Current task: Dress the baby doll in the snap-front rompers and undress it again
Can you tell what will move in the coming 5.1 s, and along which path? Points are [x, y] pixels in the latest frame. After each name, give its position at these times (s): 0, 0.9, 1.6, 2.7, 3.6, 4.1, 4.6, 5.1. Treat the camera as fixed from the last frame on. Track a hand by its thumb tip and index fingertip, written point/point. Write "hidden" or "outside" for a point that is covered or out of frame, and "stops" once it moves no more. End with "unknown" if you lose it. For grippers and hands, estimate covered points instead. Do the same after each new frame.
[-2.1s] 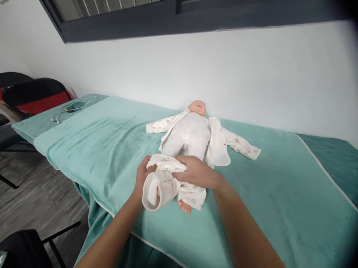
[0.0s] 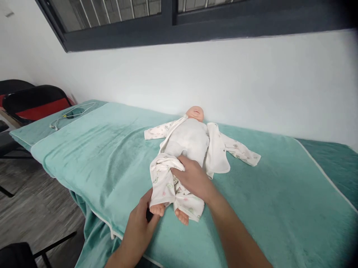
white printed baby pants: [175, 186] [178, 183] [178, 185] [181, 183] [180, 184] [179, 174] stops
white snap-front baby top: [215, 144] [215, 144] [214, 141] [211, 134] stops
left hand: [159, 207]/[155, 189] [160, 141]/[160, 137] [150, 132]/[150, 134] [169, 157]/[169, 158] [166, 159]/[163, 161] [168, 136]/[164, 139] [170, 140]/[169, 144] [169, 138]/[166, 144]
right hand: [174, 167]/[176, 169] [193, 158]/[194, 163] [195, 173]/[201, 175] [202, 155]/[207, 152] [199, 158]/[205, 154] [203, 145]/[208, 151] [198, 157]/[201, 156] [200, 151]/[202, 147]

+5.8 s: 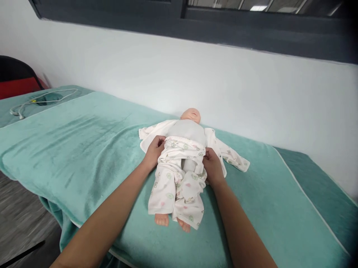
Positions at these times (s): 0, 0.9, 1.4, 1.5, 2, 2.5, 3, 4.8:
left hand: [169, 140]/[167, 140] [172, 139]/[172, 136] [175, 135]/[172, 135] [174, 130]/[170, 130] [180, 130]/[178, 131] [172, 124]/[168, 127] [172, 131]/[169, 136] [175, 140]/[180, 139]
right hand: [199, 154]/[199, 153] [202, 152]/[204, 149] [198, 143]/[203, 146] [198, 137]/[203, 140] [200, 138]/[203, 141] [197, 128]/[198, 131] [202, 136]/[203, 139] unknown

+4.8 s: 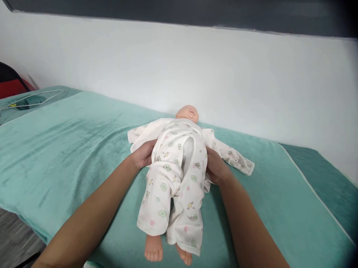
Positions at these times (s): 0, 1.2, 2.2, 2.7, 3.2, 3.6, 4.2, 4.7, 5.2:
white printed baby pants: [176, 180] [175, 182] [174, 186] [172, 185] [173, 185] [172, 183] [175, 179] [173, 183] [168, 186]

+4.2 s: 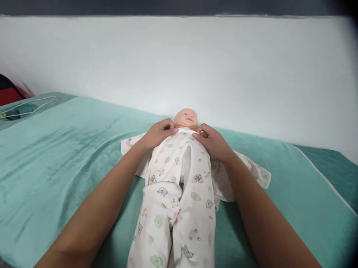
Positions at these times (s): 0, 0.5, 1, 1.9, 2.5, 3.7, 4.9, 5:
white printed baby pants: [177, 197] [175, 201] [168, 215] [162, 230] [163, 233] [170, 222] [170, 214] [170, 214]
left hand: [178, 129]/[171, 132] [171, 130]/[175, 129] [134, 211]/[142, 197] outside outside outside [130, 206]/[138, 191] [140, 192]/[146, 179]
right hand: [194, 134]/[199, 137] [199, 136]/[191, 132] [199, 226]/[193, 206] outside outside outside [217, 239]/[206, 220] [210, 215]/[200, 197]

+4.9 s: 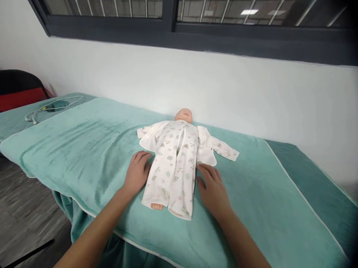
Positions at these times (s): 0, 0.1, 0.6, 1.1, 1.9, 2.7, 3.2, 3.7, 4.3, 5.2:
white snap-front baby top: [205, 144] [205, 144] [205, 144] [205, 144] [205, 146] [207, 148] [187, 142] [181, 143] [182, 148] [183, 151]
left hand: [149, 163]/[153, 156] [154, 158]/[157, 151] [170, 152]/[170, 150] [164, 149]/[164, 151] [156, 157]/[156, 164] [146, 144]/[143, 140] [144, 141]/[143, 142] [159, 128]/[155, 134] [174, 121]/[176, 126] [186, 119]/[185, 120]
right hand: [200, 178]/[195, 169] [197, 169]/[192, 160] [191, 159]/[186, 156] [188, 165]/[182, 161] [200, 173]/[195, 177] [216, 151]/[215, 153] [184, 156]/[185, 159] [185, 124]/[184, 122] [188, 124]/[191, 127] [187, 119]/[187, 122]

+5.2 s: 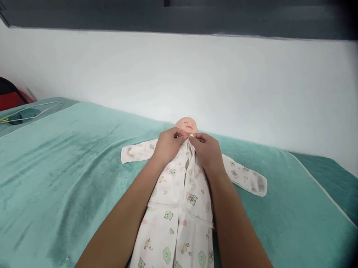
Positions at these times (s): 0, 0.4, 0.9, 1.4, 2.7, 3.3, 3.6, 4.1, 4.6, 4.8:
left hand: [187, 136]/[187, 138] [190, 136]/[188, 137] [190, 138]/[188, 136] [181, 144]/[189, 143] [183, 147]/[190, 141] [181, 146]/[186, 145] [185, 152]/[187, 154] [188, 149]/[187, 153] [187, 150]/[187, 152] [186, 152]/[187, 152]
right hand: [190, 137]/[189, 140] [193, 138]/[191, 138] [187, 145]/[187, 141] [187, 158]/[187, 152] [187, 152]/[185, 145] [189, 155]/[192, 149] [191, 154]/[192, 161] [194, 151]/[193, 152] [189, 154]/[188, 153] [186, 155]/[187, 154]

